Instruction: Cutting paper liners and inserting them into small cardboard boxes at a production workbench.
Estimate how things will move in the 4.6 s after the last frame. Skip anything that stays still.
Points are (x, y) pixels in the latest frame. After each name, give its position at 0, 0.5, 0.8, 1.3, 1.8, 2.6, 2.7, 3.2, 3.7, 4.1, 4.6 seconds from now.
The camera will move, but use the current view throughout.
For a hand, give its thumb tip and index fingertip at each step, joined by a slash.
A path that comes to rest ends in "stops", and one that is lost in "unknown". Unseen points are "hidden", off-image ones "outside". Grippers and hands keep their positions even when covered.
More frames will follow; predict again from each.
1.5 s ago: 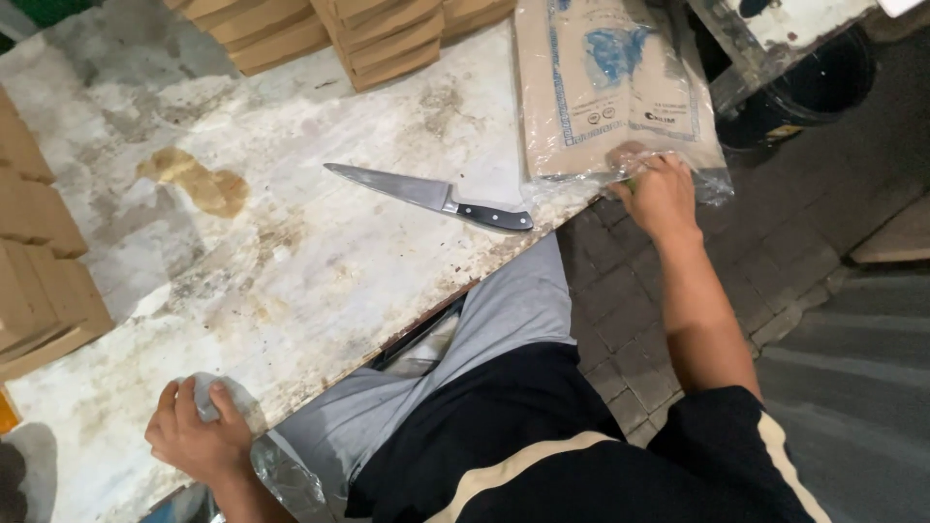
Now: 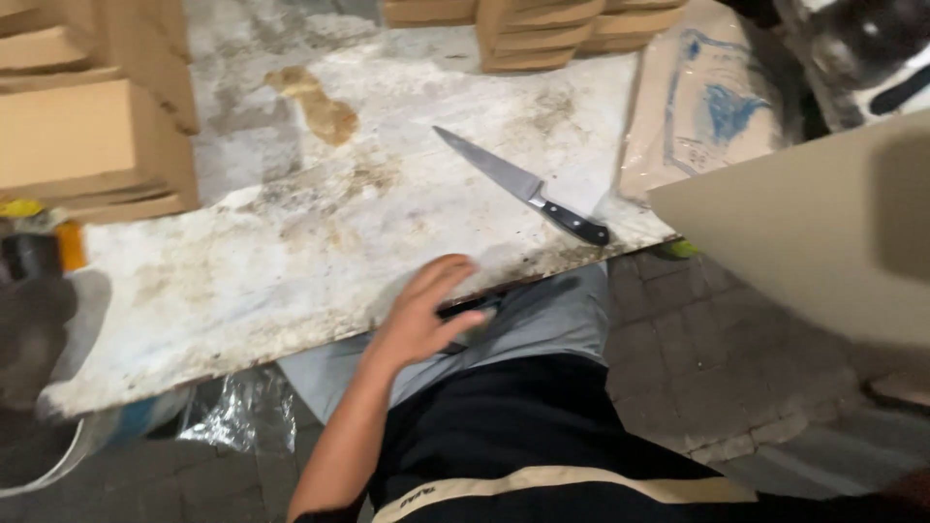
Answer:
glossy brown paper liner: hidden hidden hidden (716, 152) (712, 153) (891, 178) (899, 195) (534, 258) (454, 272) (430, 274) (417, 232)
large brown paper sheet: hidden hidden hidden (715, 158) (706, 164) (699, 165) (702, 161) (690, 174) stops
left hand: (480, 314)/(473, 269) (534, 316)/(528, 260) (511, 319)/(508, 273) (493, 321)/(490, 287) (609, 305)/(624, 265) (661, 220)/(663, 184) (674, 209)/(676, 175) (382, 311)/(424, 261) (379, 301)/(378, 278) (365, 310)/(345, 281) (331, 282)/(331, 269)

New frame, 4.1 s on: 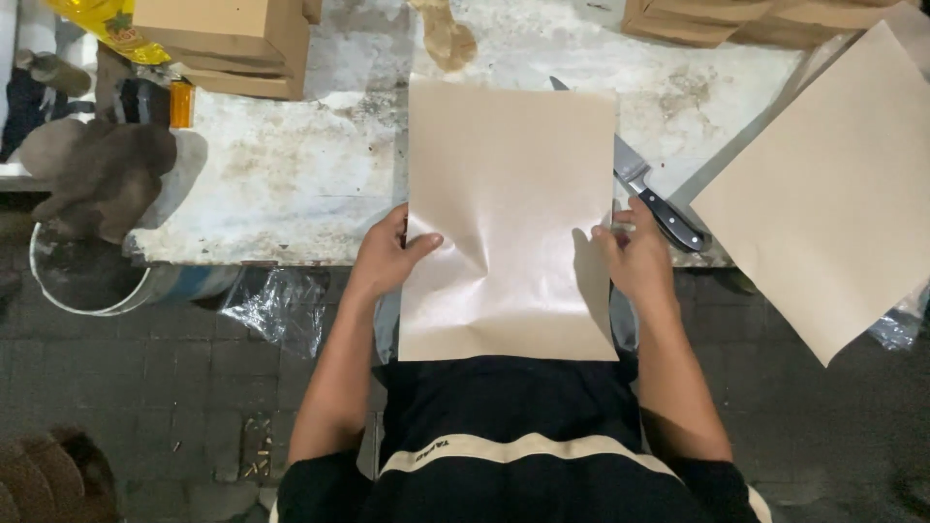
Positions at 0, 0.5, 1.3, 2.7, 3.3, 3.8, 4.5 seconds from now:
glossy brown paper liner: (509, 221) (510, 174) (503, 223) (489, 170) (484, 167) stops
left hand: (438, 236)/(424, 203) (415, 197)/(418, 185) (400, 248)/(421, 240) (391, 230)/(394, 255) (388, 228)/(386, 242) stops
right hand: (600, 226)/(635, 201) (616, 175)/(615, 167) (602, 231)/(582, 229) (589, 198)/(600, 187) (572, 202)/(597, 177) (569, 199)/(594, 176) (570, 194)/(592, 183)

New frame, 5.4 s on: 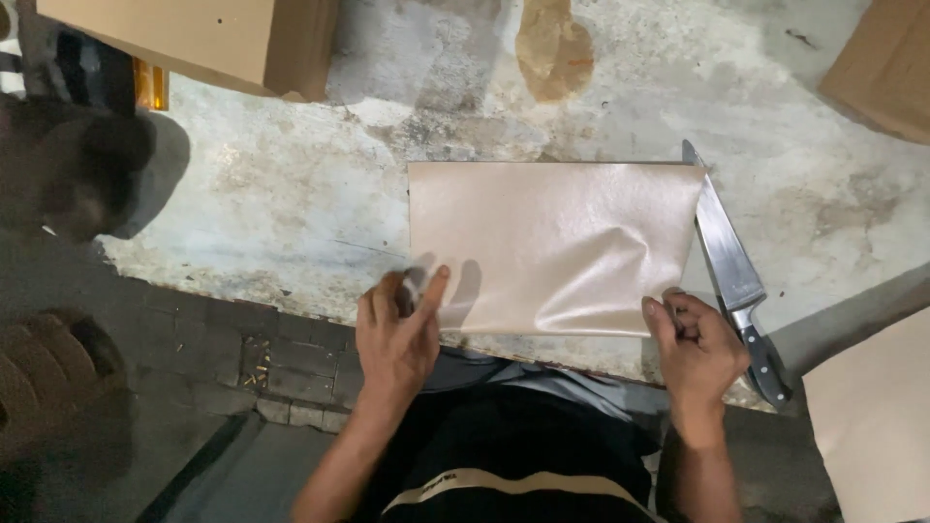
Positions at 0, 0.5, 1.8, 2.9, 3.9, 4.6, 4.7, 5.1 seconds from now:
kitchen knife with black handle: (738, 282) (738, 282) (738, 282) (738, 282) (740, 290) (672, 399) (673, 415) (657, 417)
glossy brown paper liner: (549, 247) (552, 255) (551, 276) (552, 311) (436, 314) (476, 244) (482, 245) (496, 249)
left hand: (420, 297)/(444, 265) (494, 339)/(471, 290) (488, 343)/(468, 292) (416, 362)/(370, 276) (515, 424)/(531, 364) (551, 334)/(549, 323) (556, 339)/(556, 325) (567, 344)/(568, 309)
right hand: (648, 300)/(671, 300) (658, 302)/(678, 304) (698, 349)/(717, 351) (628, 383)/(632, 379) (734, 368)/(784, 350) (679, 475)/(699, 456) (676, 487)/(695, 470) (663, 485)/(675, 466)

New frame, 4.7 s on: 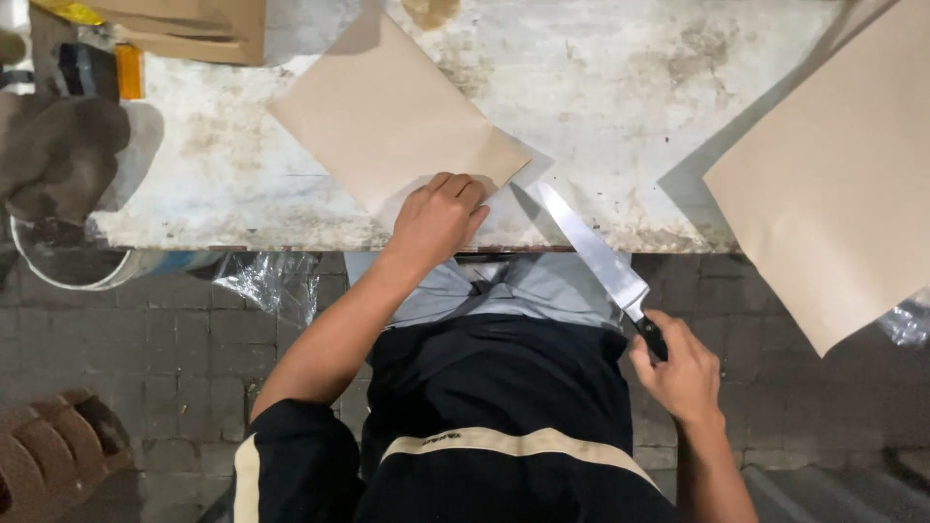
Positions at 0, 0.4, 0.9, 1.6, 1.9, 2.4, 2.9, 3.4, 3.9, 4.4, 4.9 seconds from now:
kitchen knife with black handle: (622, 282) (609, 286) (601, 280) (545, 255) (543, 248) (556, 254) (567, 264) (569, 281) (568, 267) (637, 295) (627, 299)
glossy brown paper liner: (395, 126) (405, 124) (422, 131) (450, 127) (444, 131) (459, 128) (465, 132) (467, 169) stops
left hand: (483, 207)/(478, 192) (493, 209)/(481, 171) (499, 230)/(496, 192) (549, 213)/(540, 155) (551, 198)/(540, 144) (557, 221)/(552, 163) (556, 230)/(555, 170) (535, 192)/(524, 137) (538, 196)/(529, 138) (528, 302)/(535, 223) (523, 277)/(526, 251)
right hand: (638, 339)/(648, 314) (625, 338)/(628, 315) (617, 331)/(622, 307) (537, 304)/(536, 300) (536, 296)/(533, 293) (548, 301)/(549, 304) (554, 309)/(553, 320) (562, 329)/(561, 333) (553, 308)/(556, 321) (621, 343)/(614, 334) (611, 345)/(603, 345)

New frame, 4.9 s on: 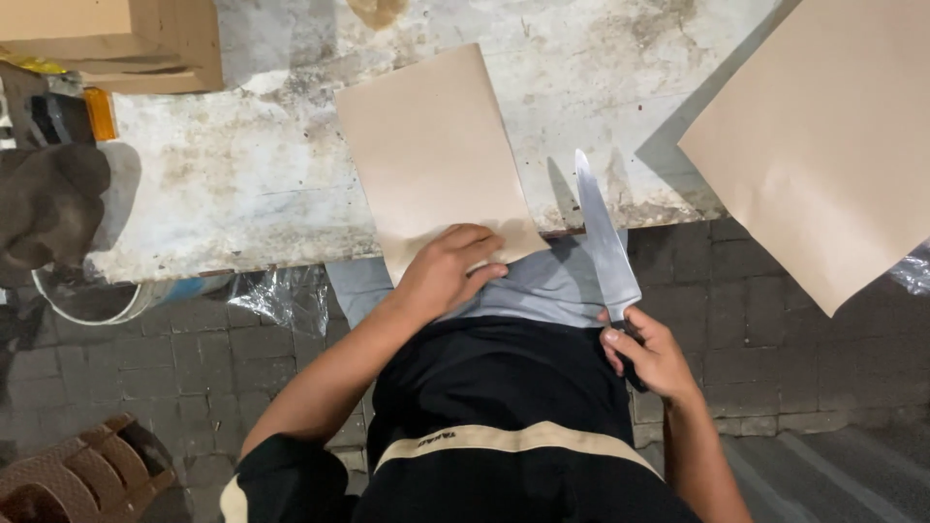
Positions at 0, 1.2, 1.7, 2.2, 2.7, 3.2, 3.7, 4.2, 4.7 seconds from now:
kitchen knife with black handle: (618, 280) (561, 242) (540, 243) (540, 236) (555, 255) (545, 250) (546, 241) (564, 229) (615, 158)
glossy brown paper liner: (436, 167) (463, 180) (460, 189) (457, 185) (465, 221) (461, 223) (461, 218) (463, 225) (447, 175)
left hand: (506, 271)/(506, 245) (517, 160)/(497, 100) (528, 155)/(532, 106) (525, 153)/(533, 109) (536, 187)/(538, 142) (532, 176)/(534, 129) (532, 174)/(536, 127) (534, 177)/(535, 131) (513, 120)/(496, 64)
right hand: (606, 330)/(598, 330) (548, 285)/(541, 283) (528, 286)/(531, 301) (524, 274)/(516, 285) (544, 303)/(534, 306) (529, 290)/(523, 281) (528, 280)/(524, 269) (546, 270)/(534, 266) (630, 218)/(642, 174)

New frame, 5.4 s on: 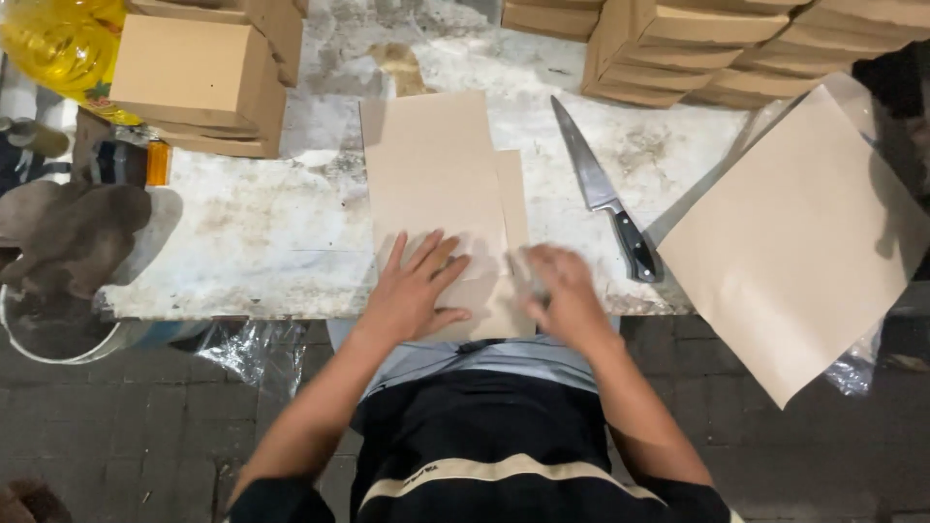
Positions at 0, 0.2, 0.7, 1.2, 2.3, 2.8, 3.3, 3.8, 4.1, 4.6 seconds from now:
glossy brown paper liner: (433, 186) (432, 190) (401, 219) (435, 233) (508, 300) (480, 248) (476, 226) (472, 210) stops
brown paper half-sheet: (497, 269) (495, 276) (488, 213) (463, 130) (460, 146) (460, 146) (460, 146) hidden hidden hidden
left hand: (465, 317)/(467, 257) (449, 314)/(440, 267) (415, 317)/(410, 294) (418, 322)/(425, 310) (432, 285)/(432, 288) (426, 303)/(431, 301) (430, 292)/(416, 304) (430, 270)/(416, 282) (427, 264)/(415, 276) (423, 263)/(415, 277)
right hand: (518, 303)/(524, 253) (501, 338)/(512, 292) (498, 260)/(511, 223) (513, 254)/(525, 215) (583, 285)/(581, 282) (542, 299)/(531, 289) (539, 291)/(556, 290) (537, 278)/(553, 280) (532, 265)/(552, 272) (528, 257)/(547, 270)

